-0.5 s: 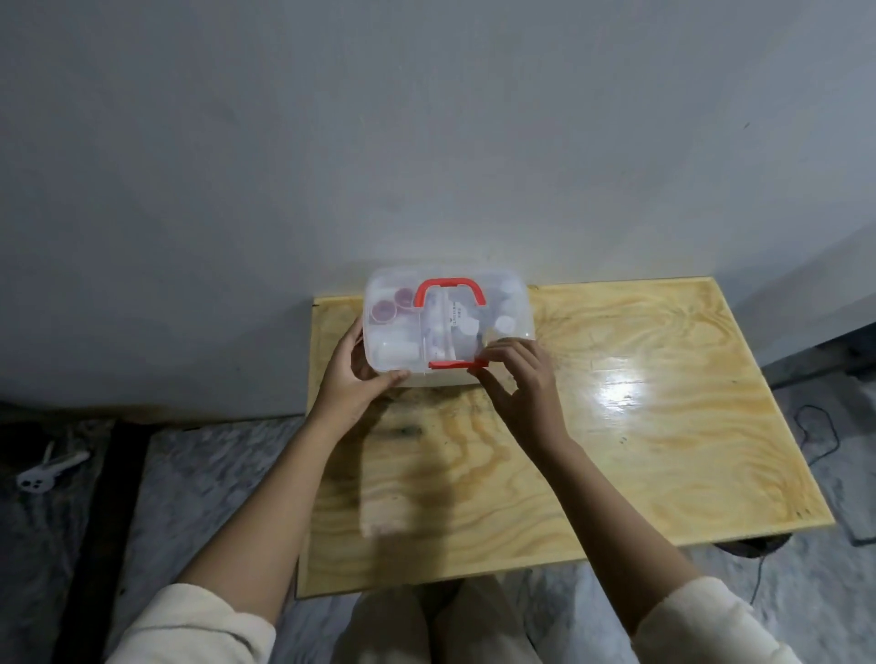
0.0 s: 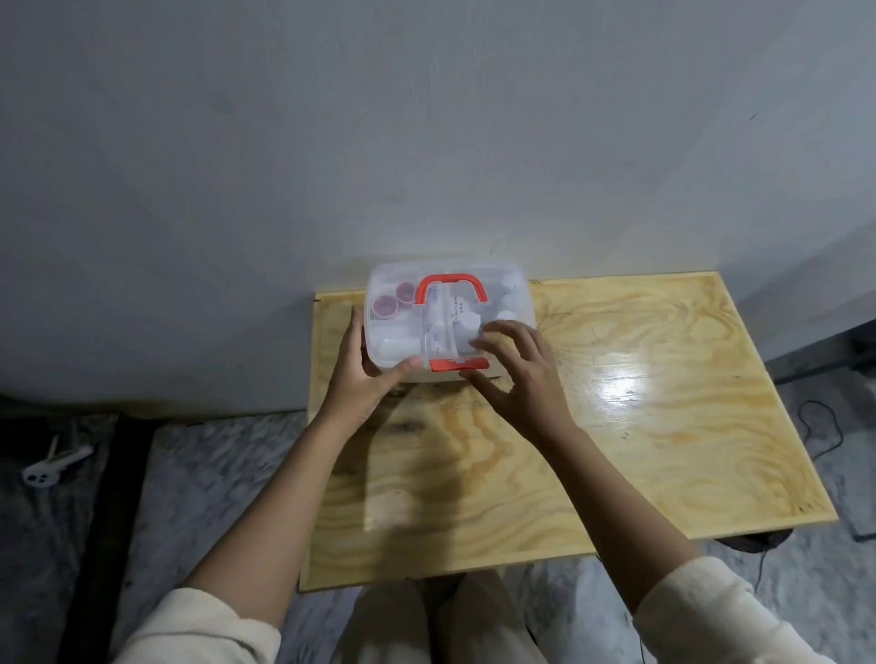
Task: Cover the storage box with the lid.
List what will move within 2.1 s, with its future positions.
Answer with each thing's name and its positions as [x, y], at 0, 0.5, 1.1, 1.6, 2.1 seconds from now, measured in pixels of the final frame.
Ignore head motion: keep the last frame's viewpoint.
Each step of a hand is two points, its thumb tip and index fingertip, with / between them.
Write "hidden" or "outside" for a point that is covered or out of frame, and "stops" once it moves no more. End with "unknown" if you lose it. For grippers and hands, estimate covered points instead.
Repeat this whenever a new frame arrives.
clear plastic storage box with red-handled lid: [449, 322] [448, 321] [449, 318] [474, 307] [482, 297]
left hand: [423, 356]/[371, 302] [425, 351]/[368, 299] [419, 339]/[368, 290] [449, 330]/[398, 282] [464, 316]/[418, 275]
right hand: [462, 370]/[473, 342] [461, 365]/[466, 327] [460, 360]/[466, 314] [495, 349]/[519, 288] [499, 337]/[524, 276]

